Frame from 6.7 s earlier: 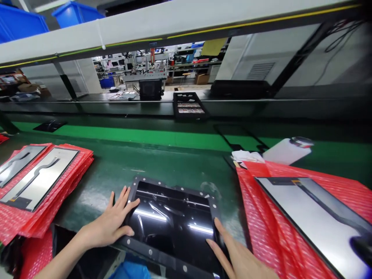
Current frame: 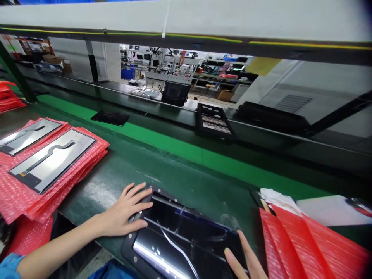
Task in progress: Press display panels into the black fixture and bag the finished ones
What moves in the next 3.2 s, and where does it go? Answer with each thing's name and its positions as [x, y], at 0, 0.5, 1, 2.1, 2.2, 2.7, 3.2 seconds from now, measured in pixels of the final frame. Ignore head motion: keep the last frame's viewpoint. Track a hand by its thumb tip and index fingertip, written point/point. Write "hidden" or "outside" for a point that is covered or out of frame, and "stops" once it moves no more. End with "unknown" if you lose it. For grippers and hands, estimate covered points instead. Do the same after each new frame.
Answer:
display panel with ribbon cable: [189, 244] [188, 248] [190, 249] [190, 244] [188, 249] [185, 246] [197, 261]
left hand: [144, 222]/[154, 203] [142, 217]/[155, 203] [144, 240]/[156, 204] [157, 217]/[159, 189] [150, 222]/[156, 195] [135, 231]/[148, 210] [140, 246]/[146, 212]

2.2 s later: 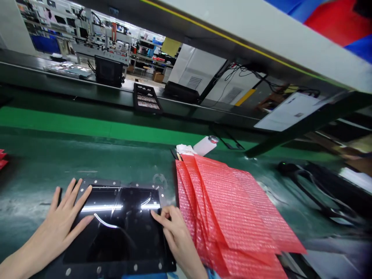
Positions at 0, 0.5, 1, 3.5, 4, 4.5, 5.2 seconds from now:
display panel with ribbon cable: [116, 225] [117, 222] [119, 223] outside stops
left hand: [89, 218]/[91, 189] [71, 239]/[84, 208] [77, 250]/[78, 213] unknown
right hand: [167, 218]/[154, 204] [164, 256]/[168, 201] [166, 204]/[163, 188] unknown

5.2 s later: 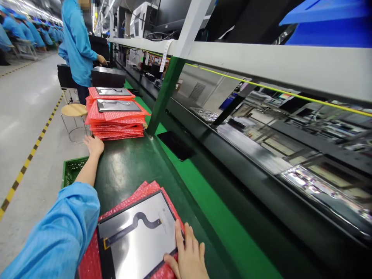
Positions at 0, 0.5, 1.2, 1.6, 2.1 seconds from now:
tall stack of red bubble bags with panels: [118, 119] [118, 119] [116, 117] [117, 119] [115, 128]
left hand: [101, 140]/[96, 136] [105, 140]/[102, 135] [107, 140]/[105, 136] [114, 147]/[113, 144] [124, 166]/[124, 162]
right hand: [168, 248]/[175, 223] [163, 250]/[173, 223] [161, 250]/[173, 221] [161, 248]/[172, 220] [161, 246]/[173, 218]

